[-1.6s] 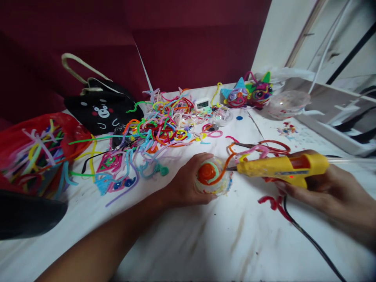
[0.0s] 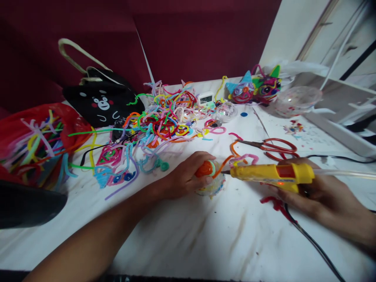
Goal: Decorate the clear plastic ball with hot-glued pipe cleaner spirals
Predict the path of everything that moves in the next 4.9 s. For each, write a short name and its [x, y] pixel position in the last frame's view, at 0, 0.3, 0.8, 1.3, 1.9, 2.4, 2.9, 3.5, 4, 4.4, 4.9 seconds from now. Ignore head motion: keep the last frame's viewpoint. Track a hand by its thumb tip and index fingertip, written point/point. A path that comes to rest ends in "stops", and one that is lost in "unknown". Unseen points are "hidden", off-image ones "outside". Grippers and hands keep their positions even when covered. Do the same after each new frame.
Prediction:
yellow hot glue gun: [275, 173] [269, 174] [268, 178] [269, 175] [268, 178] [267, 174] [269, 180] [266, 174] [269, 180] [268, 180] [268, 177]
pink and yellow pipe cleaner loop: [247, 160] [247, 160] [247, 160] [247, 160] [247, 160] [247, 160] [247, 160] [247, 160] [247, 160] [247, 160] [234, 157]
right hand: [275, 191]/[273, 180] [268, 193]/[266, 184] [265, 195]/[261, 187] [265, 193]/[262, 181] [263, 194]/[259, 183] [263, 190]/[261, 177] [265, 195]/[263, 191] [261, 190]/[259, 183] [264, 195]/[265, 192] [262, 195]/[263, 190] [263, 192]/[261, 188]

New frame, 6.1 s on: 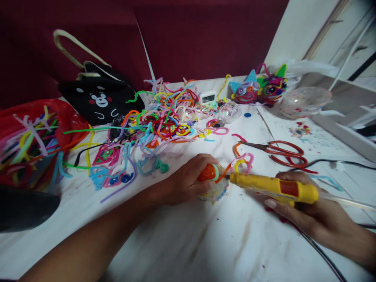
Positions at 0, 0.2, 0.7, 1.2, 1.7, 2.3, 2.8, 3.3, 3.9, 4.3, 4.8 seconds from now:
yellow hot glue gun: [277, 187] [277, 189] [277, 189] [277, 185] [273, 183] [278, 191] [283, 181] [280, 212] stops
long orange pipe cleaner: [236, 154] [236, 156] [235, 156] [235, 156] [235, 154] [235, 157] [236, 157] [236, 158] [225, 168] [220, 167] [219, 165]
pink and yellow pipe cleaner loop: [243, 164] [243, 166] [238, 173] [239, 180] stops
right hand: [270, 205]/[268, 199] [271, 206]/[270, 200] [270, 204]/[270, 202] [269, 201]/[270, 198] [265, 199]/[255, 191] [270, 206]/[266, 195] [280, 203]/[274, 190] [294, 209]/[282, 191] [224, 168]/[228, 168] [219, 166]/[221, 166] [216, 164]/[218, 167]

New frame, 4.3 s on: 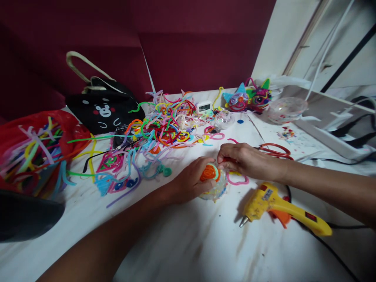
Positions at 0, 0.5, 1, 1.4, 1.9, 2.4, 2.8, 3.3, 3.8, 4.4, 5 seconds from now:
long orange pipe cleaner: [220, 167] [219, 165] [219, 168] [219, 170] [226, 169] [224, 173] [224, 174] [223, 173] [225, 170] [229, 165] [249, 188]
left hand: [214, 183]/[216, 162] [214, 183]/[215, 162] [217, 201]/[213, 165] [212, 199]/[210, 164] [218, 190]/[210, 174] [214, 191]/[214, 175] [213, 179]/[215, 176] [211, 187]/[214, 175] [210, 187]/[213, 175] stops
right hand: [219, 165]/[220, 167] [216, 165]/[218, 167] [217, 165]/[219, 167] [217, 170]/[222, 169] [218, 175]/[223, 175] [219, 180]/[221, 180] [218, 180]/[221, 178] [218, 180]/[223, 180] [226, 174]/[223, 176] [233, 166]/[231, 167] [296, 198]/[291, 192]

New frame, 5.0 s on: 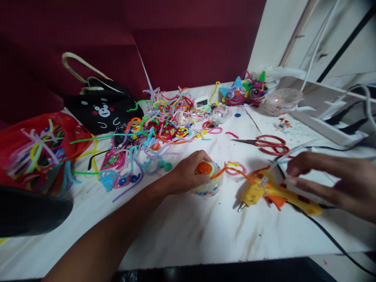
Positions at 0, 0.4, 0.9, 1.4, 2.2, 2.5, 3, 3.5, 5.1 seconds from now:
yellow hot glue gun: [270, 190] [271, 190] [276, 170] [282, 146] [243, 153] [241, 155] [242, 155] [243, 152] [243, 150]
long orange pipe cleaner: [245, 176] [246, 177] [249, 187] [249, 186] [249, 185] [249, 187] stops
left hand: [206, 178]/[211, 166] [206, 178]/[211, 166] [206, 178]/[211, 166] [206, 178]/[211, 165] [206, 178]/[212, 166] [207, 178]/[211, 165] [206, 179]/[211, 165] [206, 178]/[211, 163] [207, 178]/[211, 158]
right hand: [288, 182]/[283, 177] [282, 201]/[281, 200] unknown

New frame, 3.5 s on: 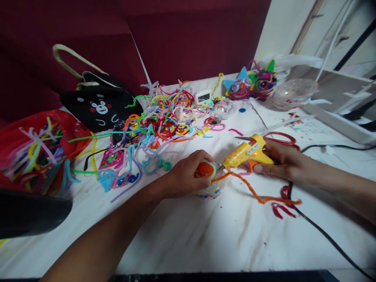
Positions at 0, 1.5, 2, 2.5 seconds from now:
left hand: [207, 181]/[213, 164] [208, 181]/[213, 158] [208, 182]/[213, 157] [208, 181]/[212, 155]

